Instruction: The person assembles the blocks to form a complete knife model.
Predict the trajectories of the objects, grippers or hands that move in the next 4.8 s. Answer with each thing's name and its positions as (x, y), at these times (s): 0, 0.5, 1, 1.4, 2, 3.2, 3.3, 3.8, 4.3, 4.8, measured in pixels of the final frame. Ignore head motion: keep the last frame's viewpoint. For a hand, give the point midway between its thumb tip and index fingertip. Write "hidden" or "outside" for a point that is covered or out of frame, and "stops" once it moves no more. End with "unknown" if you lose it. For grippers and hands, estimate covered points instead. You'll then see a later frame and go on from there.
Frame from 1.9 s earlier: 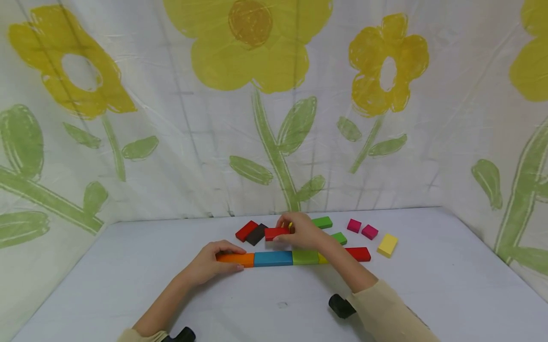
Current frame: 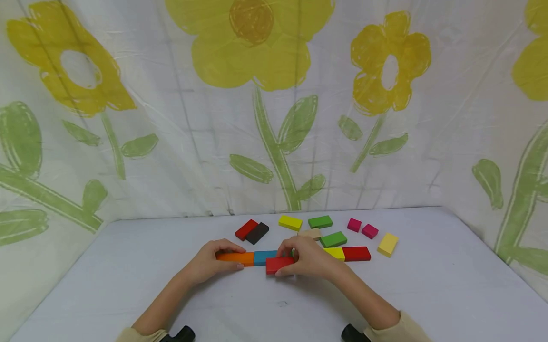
right hand: (273, 267) (273, 270) (274, 272) (274, 270) (274, 269) (275, 266) (276, 264) (301, 244) (323, 232) (329, 237)

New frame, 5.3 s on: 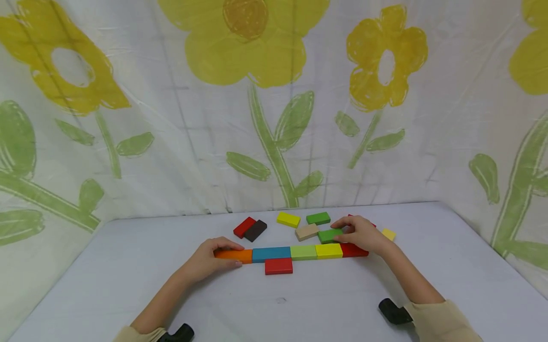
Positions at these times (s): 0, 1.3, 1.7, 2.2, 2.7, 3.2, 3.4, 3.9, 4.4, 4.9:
green rectangular block: (330, 236) (311, 237) (293, 251) (281, 266) (278, 277) stops
right hand: (330, 236) (312, 239) (293, 252) (281, 268) (277, 277) stops

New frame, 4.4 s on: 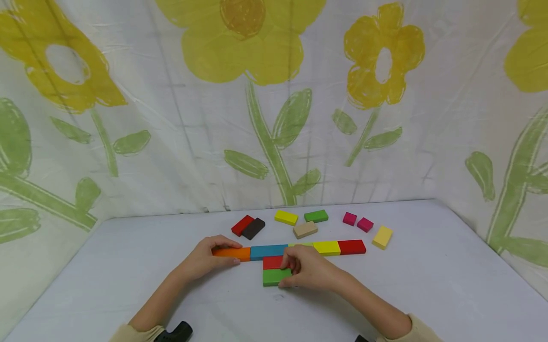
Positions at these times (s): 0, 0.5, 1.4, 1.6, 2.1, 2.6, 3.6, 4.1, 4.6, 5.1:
right hand: (278, 278) (278, 278) (277, 276) (279, 273) (283, 250) (284, 221) (282, 217) stops

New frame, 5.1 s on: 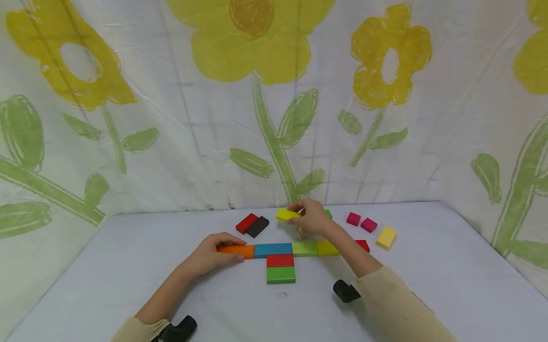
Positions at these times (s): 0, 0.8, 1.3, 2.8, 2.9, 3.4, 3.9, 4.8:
bright yellow rectangular block: (289, 216) (285, 233) (284, 261) (281, 289) stops
left hand: (241, 250) (241, 250) (241, 250) (241, 250) (241, 250) (241, 250) (241, 250) (262, 253)
right hand: (284, 217) (281, 235) (279, 262) (275, 291) (275, 290) (273, 289) (274, 288) (284, 275)

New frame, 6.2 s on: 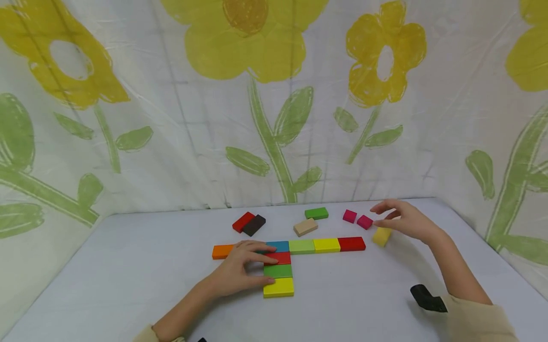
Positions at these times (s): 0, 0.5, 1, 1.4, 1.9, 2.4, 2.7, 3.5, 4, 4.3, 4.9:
pale yellow rectangular block: (383, 235) (384, 237) (384, 240) (384, 239) (381, 231) (356, 227) (332, 232) (304, 253) (305, 256) stops
right hand: (369, 219) (379, 236) (384, 240) (384, 240) (381, 233) (355, 231) (331, 236) (304, 255) (303, 258) stops

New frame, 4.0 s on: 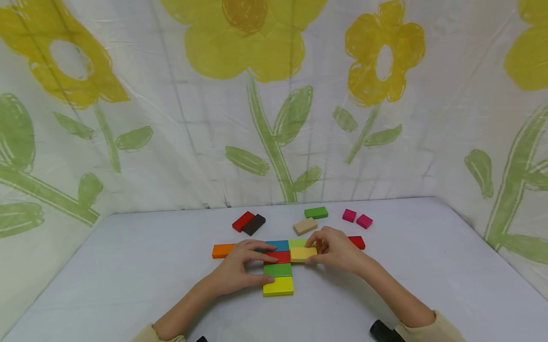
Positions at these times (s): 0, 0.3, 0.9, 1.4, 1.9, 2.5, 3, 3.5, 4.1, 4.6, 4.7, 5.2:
dark brown rectangular block: (253, 224) (253, 224) (253, 224) (253, 224) (253, 224) (253, 224) (253, 224) (254, 225) (257, 226) (263, 223) (263, 222) (274, 221)
right hand: (303, 257) (302, 257) (302, 258) (302, 259) (298, 245) (272, 223) (253, 223) (252, 224) (255, 226) (258, 224) (259, 223) (270, 222)

